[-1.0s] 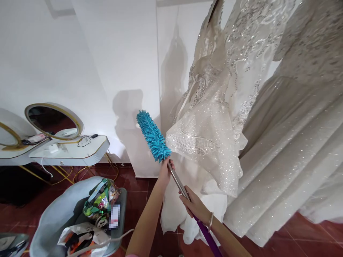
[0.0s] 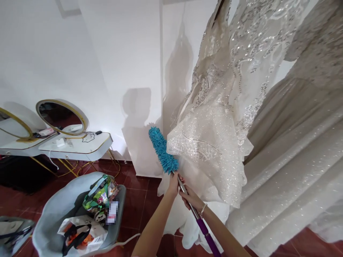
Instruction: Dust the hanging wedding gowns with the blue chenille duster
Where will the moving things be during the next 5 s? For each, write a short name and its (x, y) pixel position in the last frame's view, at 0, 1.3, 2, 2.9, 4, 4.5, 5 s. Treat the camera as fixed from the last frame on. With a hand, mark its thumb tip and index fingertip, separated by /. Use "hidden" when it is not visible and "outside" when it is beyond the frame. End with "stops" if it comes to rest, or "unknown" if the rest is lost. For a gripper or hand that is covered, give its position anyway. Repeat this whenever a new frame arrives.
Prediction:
blue chenille duster with purple handle: (171, 167) (167, 193) (174, 168) (173, 189) (169, 176) (169, 175) (164, 172)
left hand: (179, 168)/(178, 175) (174, 188)/(174, 199) (184, 172)/(184, 185) (181, 190)/(178, 199) (178, 175)/(175, 183) (178, 175)/(174, 182) (171, 170)/(170, 182)
right hand: (176, 190)/(181, 191) (172, 215)/(177, 218) (177, 206)/(180, 206) (175, 213)/(179, 215) unknown

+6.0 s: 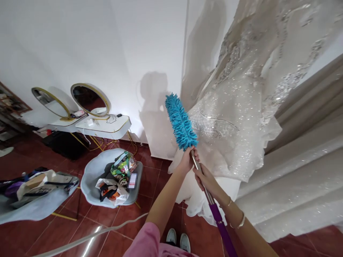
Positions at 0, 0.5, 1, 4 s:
blue chenille duster with purple handle: (188, 143) (188, 156) (182, 165) (177, 141)
left hand: (196, 144)/(194, 150) (195, 158)/(192, 162) (189, 164)/(185, 168) unknown
right hand: (191, 168)/(196, 171) (189, 174)/(191, 176) (183, 180)/(185, 182) (181, 164)/(179, 159)

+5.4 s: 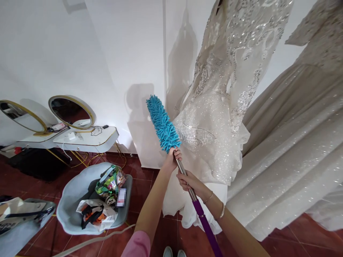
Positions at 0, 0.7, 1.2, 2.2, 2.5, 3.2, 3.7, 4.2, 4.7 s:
blue chenille duster with purple handle: (171, 144) (174, 173) (171, 185) (178, 168) (179, 177) (169, 179) (177, 173) (174, 195) (174, 175)
left hand: (179, 148)/(175, 150) (180, 173)/(176, 178) (179, 183)/(175, 188) (185, 170)/(180, 174) (186, 180)/(181, 184) (176, 180)/(173, 184) (185, 176)/(180, 180) (182, 196)/(177, 201) (188, 184)/(181, 187)
right hand: (174, 176)/(181, 175) (177, 199)/(183, 199) (175, 211)/(181, 211) (181, 198)/(188, 198) (182, 206)/(188, 208) (173, 209)/(179, 209) (179, 206)/(186, 208) (175, 223)/(181, 227) (181, 218)/(184, 215)

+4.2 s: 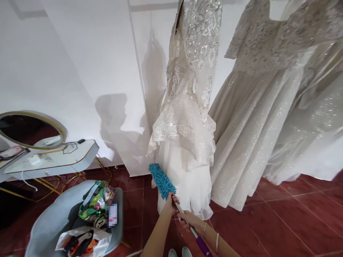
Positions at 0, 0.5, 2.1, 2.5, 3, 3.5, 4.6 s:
blue chenille duster with purple handle: (169, 191) (166, 167) (234, 161) (244, 134) (225, 148) (227, 163) (224, 143)
left hand: (176, 189)/(172, 195) (179, 169)/(174, 175) (241, 163)/(238, 166) (251, 138)/(245, 142) (229, 150)/(226, 153) (230, 167)/(231, 167) (227, 145)/(225, 149)
right hand: (174, 215)/(180, 217) (179, 202)/(180, 198) unknown

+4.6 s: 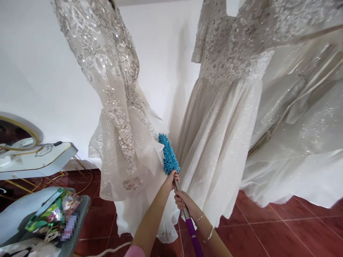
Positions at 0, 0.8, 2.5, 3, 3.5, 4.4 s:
blue chenille duster with purple handle: (172, 167) (186, 158) (182, 149) (172, 155) (180, 166) (171, 158)
left hand: (178, 168)/(175, 173) (193, 161)/(189, 166) (188, 152)/(185, 157) (177, 156)/(174, 161) (187, 165)/(183, 170) (178, 159)/(174, 164)
right hand: (171, 189)/(178, 194) (185, 185)/(190, 192) (184, 172)/(187, 179) (173, 176)/(177, 180) (182, 186)/(186, 188) (172, 182)/(177, 184)

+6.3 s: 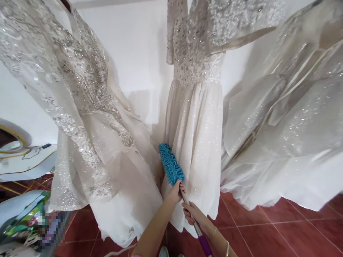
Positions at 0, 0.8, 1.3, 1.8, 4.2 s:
blue chenille duster with purple handle: (177, 177) (177, 154) (175, 168) (172, 179) (176, 169)
left hand: (183, 178)/(180, 182) (185, 156)/(181, 161) (181, 169)/(178, 173) (179, 179)/(175, 184) (182, 168)/(179, 175)
right hand: (178, 202)/(185, 206) (177, 180)/(184, 187) (173, 190)/(180, 195) (172, 202)/(179, 207) unknown

